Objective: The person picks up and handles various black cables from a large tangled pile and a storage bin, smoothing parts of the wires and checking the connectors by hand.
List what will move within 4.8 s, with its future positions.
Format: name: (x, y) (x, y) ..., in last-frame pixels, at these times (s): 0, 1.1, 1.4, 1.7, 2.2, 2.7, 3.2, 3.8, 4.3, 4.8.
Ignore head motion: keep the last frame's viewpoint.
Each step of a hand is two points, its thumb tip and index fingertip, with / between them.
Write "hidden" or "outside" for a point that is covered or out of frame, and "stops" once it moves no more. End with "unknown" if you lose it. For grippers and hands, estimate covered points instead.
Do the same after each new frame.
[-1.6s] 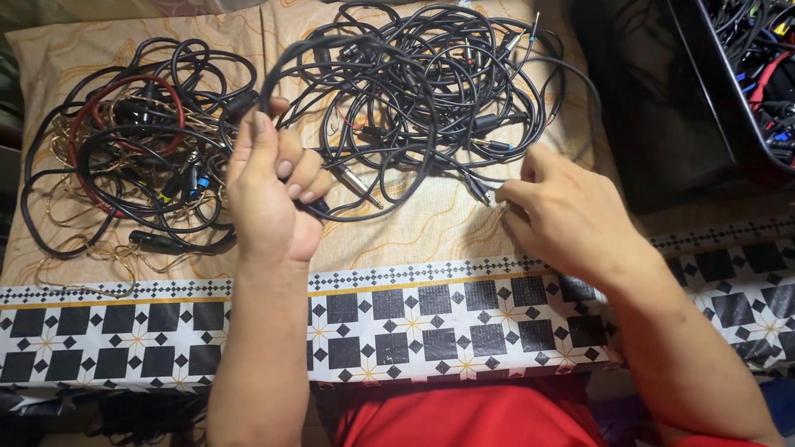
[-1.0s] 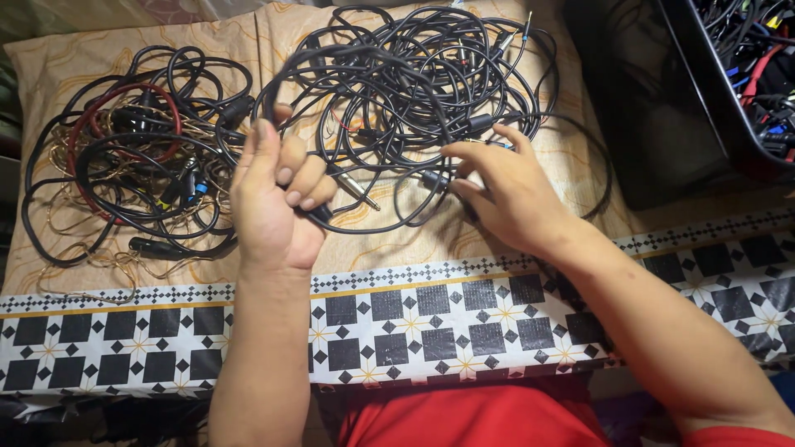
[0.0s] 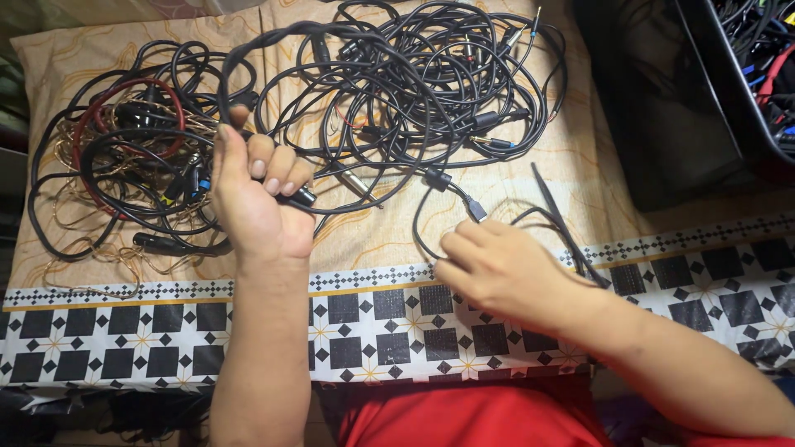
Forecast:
black audio cable with XLR connector: (379, 47) (390, 41) (402, 49) (424, 54) (480, 62) (506, 77) (474, 120) (467, 189) (464, 183) (457, 187)
left hand: (221, 128)/(239, 112) (242, 123)/(261, 115) (265, 123)/(285, 115) (308, 126)/(327, 122) (357, 135)/(371, 136) (432, 203)/(435, 184) (417, 181)/(392, 130) (453, 207)/(448, 180) (446, 195)/(446, 175) (451, 214)/(445, 168)
right hand: (463, 282)/(457, 269) (450, 244)/(430, 204) (439, 248)/(427, 220) (502, 163)/(524, 126) (585, 99)/(584, 81) (581, 97)/(579, 88) (528, 136)/(525, 119) (484, 196)/(471, 167) (479, 187)/(488, 165) (492, 187)/(473, 146)

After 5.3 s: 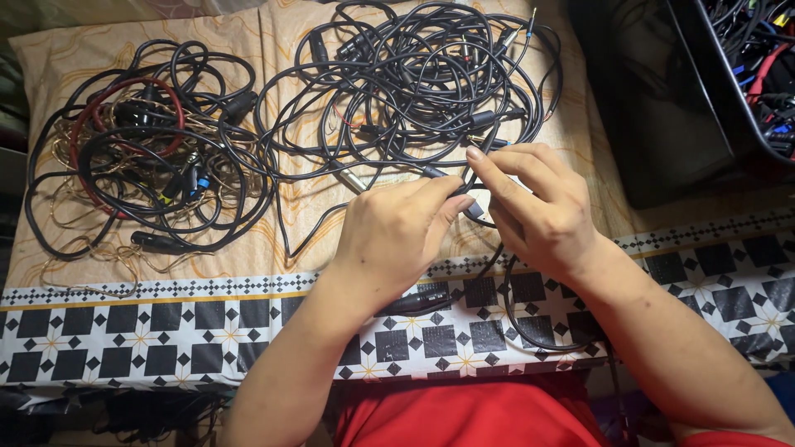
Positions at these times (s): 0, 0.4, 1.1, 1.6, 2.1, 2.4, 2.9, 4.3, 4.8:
black audio cable with XLR connector: (472, 189) (477, 189) (463, 182) (460, 193) (465, 188) (449, 173) (440, 166) (454, 173) (453, 165)
left hand: (468, 204)/(459, 182) (459, 200)/(453, 182) (442, 190)/(435, 169) (447, 217)/(449, 178) (418, 169)/(412, 153) (382, 147)/(378, 136) (373, 148)/(366, 135) (405, 168)/(399, 158) (421, 194)/(430, 181)
right hand: (497, 192)/(472, 149) (484, 193)/(476, 147) (489, 195)/(486, 150) (470, 204)/(467, 168) (513, 253)/(485, 164) (521, 286)/(468, 203) (595, 146)/(605, 73) (468, 206)/(472, 160) (472, 194)/(477, 162)

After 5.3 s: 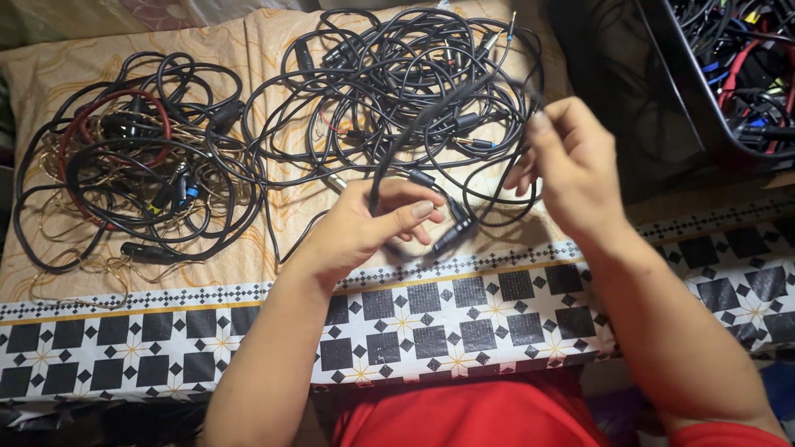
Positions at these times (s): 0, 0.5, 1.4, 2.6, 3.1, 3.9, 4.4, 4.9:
black audio cable with XLR connector: (453, 97) (460, 49) (427, 64) (410, 60) (395, 96) (396, 136) (392, 144) (385, 138)
left hand: (427, 212)/(437, 205) (407, 187)/(432, 206) (266, 127)/(315, 117) (443, 215)/(440, 178) (451, 228)/(456, 197) (443, 219)/(446, 200) (439, 209)/(447, 202) (424, 204)/(430, 198)
right hand: (533, 118)/(530, 132) (589, 88)/(561, 111) (567, 102)/(550, 125) (623, 89)/(562, 104) (604, 103)/(534, 118) (584, 106)/(545, 124) (460, 212)/(448, 187) (610, 104)/(564, 127)

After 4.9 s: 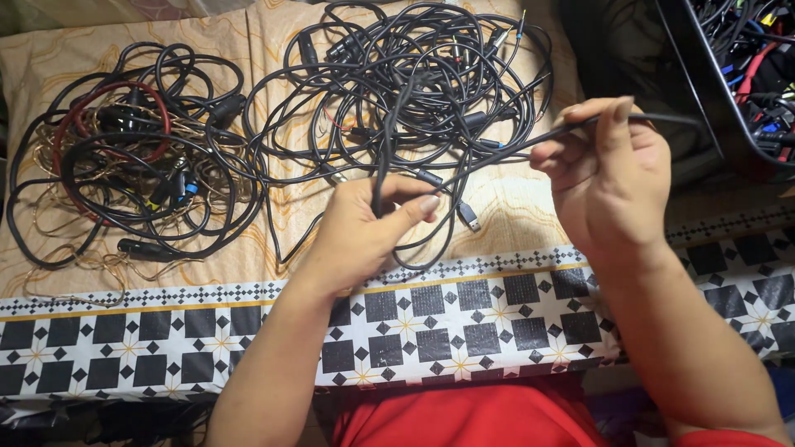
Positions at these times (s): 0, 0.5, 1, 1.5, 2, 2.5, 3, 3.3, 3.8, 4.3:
black audio cable with XLR connector: (389, 137) (410, 143) (418, 145) (421, 135) (382, 63) (345, 79) (330, 55) (356, 64) (358, 53) (333, 26)
left hand: (428, 205)/(434, 198) (449, 236)/(454, 230) (436, 245)/(436, 243) (437, 206)/(438, 205) (292, 136)/(315, 126) (186, 145)/(213, 130) (149, 156)/(188, 139) (146, 172)/(188, 152) (115, 199)/(168, 175) (235, 182)/(287, 184)
right hand: (623, 105)/(574, 128) (529, 162)/(507, 179) (701, 103)/(633, 142) (520, 174)/(507, 131) (576, 213)/(579, 187) (465, 261)/(424, 244) (548, 157)/(532, 121) (573, 151)/(567, 113) (578, 130)/(564, 79) (456, 169)/(482, 95)

